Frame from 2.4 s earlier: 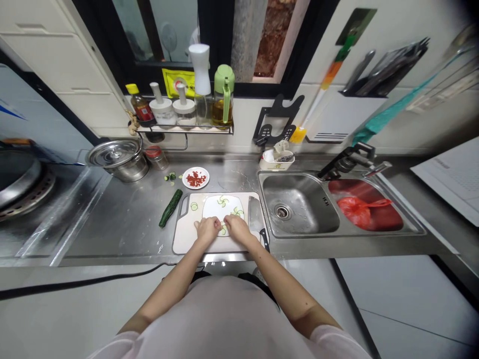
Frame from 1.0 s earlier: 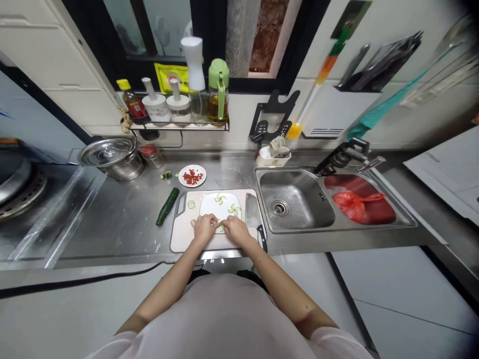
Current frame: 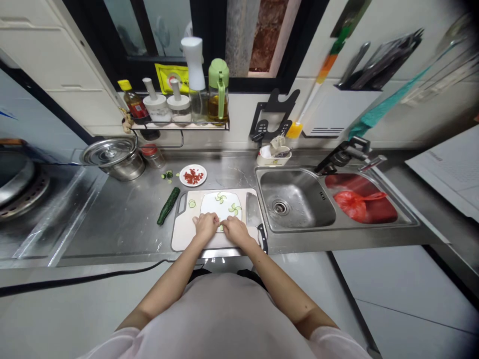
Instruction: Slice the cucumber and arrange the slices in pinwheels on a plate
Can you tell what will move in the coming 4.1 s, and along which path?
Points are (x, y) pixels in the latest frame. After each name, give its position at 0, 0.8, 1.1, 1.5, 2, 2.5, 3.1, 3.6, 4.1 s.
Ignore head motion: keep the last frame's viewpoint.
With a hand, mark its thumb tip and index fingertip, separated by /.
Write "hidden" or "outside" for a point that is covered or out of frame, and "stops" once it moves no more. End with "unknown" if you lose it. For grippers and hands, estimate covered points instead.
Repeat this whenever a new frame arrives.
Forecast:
thin cucumber slice: (192, 203) (192, 203) (192, 203) (191, 203) (191, 202) (207, 198) (211, 198) stops
left hand: (217, 221)/(217, 223) (205, 213)/(206, 211) (192, 208)/(191, 205) (193, 204)/(189, 204) (192, 205)/(190, 205) (206, 197)/(204, 195) (211, 198)/(210, 197) stops
right hand: (225, 224)/(223, 226) (230, 222)/(226, 219) (236, 221)/(231, 218) (235, 221)/(230, 219) (234, 221)/(230, 219) (222, 200)/(219, 199) (214, 195)/(213, 198) (212, 196)/(214, 200) (213, 199)/(214, 201)

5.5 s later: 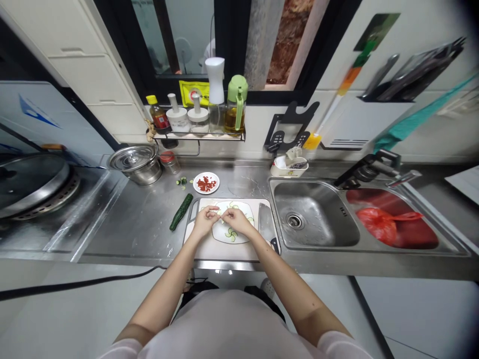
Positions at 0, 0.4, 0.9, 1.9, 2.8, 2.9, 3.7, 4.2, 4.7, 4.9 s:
thin cucumber slice: hidden hidden hidden hidden hidden hidden hidden (203, 209) (211, 205) (220, 204)
left hand: (220, 216)/(219, 209) (217, 217)/(217, 211) (215, 216)/(217, 213) (216, 216)/(218, 215) (217, 215)/(218, 214) (217, 215)/(218, 214) (204, 213)/(205, 209) (204, 210)/(201, 209) (214, 204)/(210, 202) (220, 205)/(217, 201)
right hand: (223, 216)/(222, 219) (222, 218)/(220, 221) (221, 218)/(220, 219) (221, 223)/(221, 223) (220, 221)/(221, 222) (220, 222)/(221, 222) (224, 221)/(220, 220) (228, 224)/(225, 223) (236, 217)/(234, 215) (232, 205)/(230, 203)

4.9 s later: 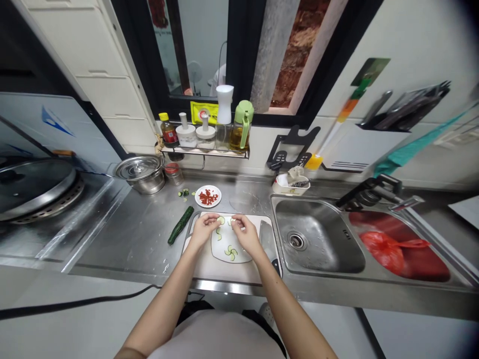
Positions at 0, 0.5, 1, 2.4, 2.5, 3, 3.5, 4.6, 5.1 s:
thin cucumber slice: (221, 220) (224, 222) (226, 225) (223, 231) (223, 232) (222, 232) (219, 232) stops
left hand: (221, 221)/(218, 217) (225, 224)/(223, 220) (224, 226)/(224, 224) (222, 229)/(221, 222) (222, 231)/(220, 221) (224, 231)/(221, 222) (216, 231)/(216, 229) stops
right hand: (233, 223)/(231, 219) (226, 221)/(226, 224) (227, 222)/(227, 226) (226, 229)/(225, 232) (226, 230)/(225, 233) (224, 229)/(224, 232) (223, 229)/(222, 231) stops

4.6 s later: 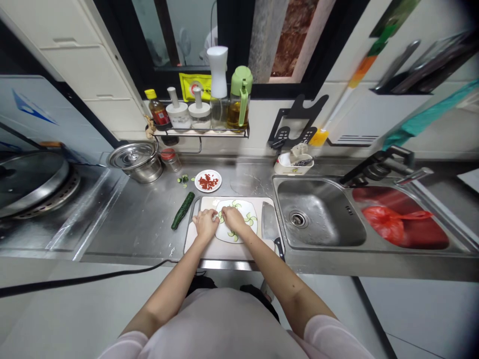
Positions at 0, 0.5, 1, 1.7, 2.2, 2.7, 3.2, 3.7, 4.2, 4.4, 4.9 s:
left hand: (217, 217)/(217, 214) (219, 215)/(220, 215) (219, 215)/(220, 214) (220, 215)/(220, 214) (220, 214)/(219, 212) (221, 214)/(219, 212) (220, 214)/(220, 212) (214, 216)/(212, 213) (205, 199)/(204, 197) (204, 190)/(204, 188) (197, 180)/(198, 178)
right hand: (225, 213)/(223, 215) (224, 213)/(223, 214) (225, 213)/(224, 214) (224, 214)/(222, 214) (228, 213)/(228, 214) (243, 211)/(242, 211) (253, 217)/(253, 218) (252, 213)/(253, 214) (250, 213)/(251, 215) (250, 215)/(250, 218) (253, 217)/(253, 223)

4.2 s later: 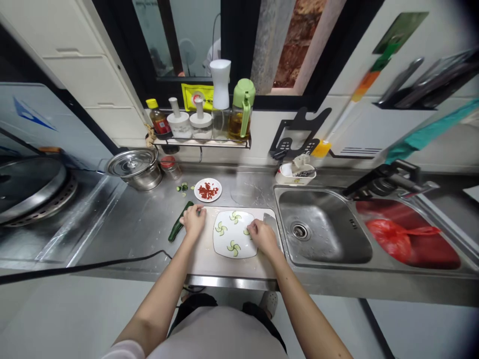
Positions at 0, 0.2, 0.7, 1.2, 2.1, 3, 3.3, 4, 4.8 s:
small red chili piece: hidden hidden hidden (200, 188) (231, 202) (231, 208) (231, 211) (234, 215) (235, 215)
left hand: (203, 210)/(203, 207) (203, 200)/(202, 198) (196, 189)/(197, 186) (200, 188)/(201, 188) (226, 202)/(227, 203) (230, 210)/(231, 209) (230, 212)/(229, 212) (234, 214)/(233, 214) (234, 214)/(233, 213)
right hand: (250, 226)/(251, 228) (249, 228)/(250, 232) (253, 231)/(253, 238) (255, 232)/(254, 238) (241, 205)/(240, 208) (239, 210)/(238, 212) (239, 214)/(239, 217) stops

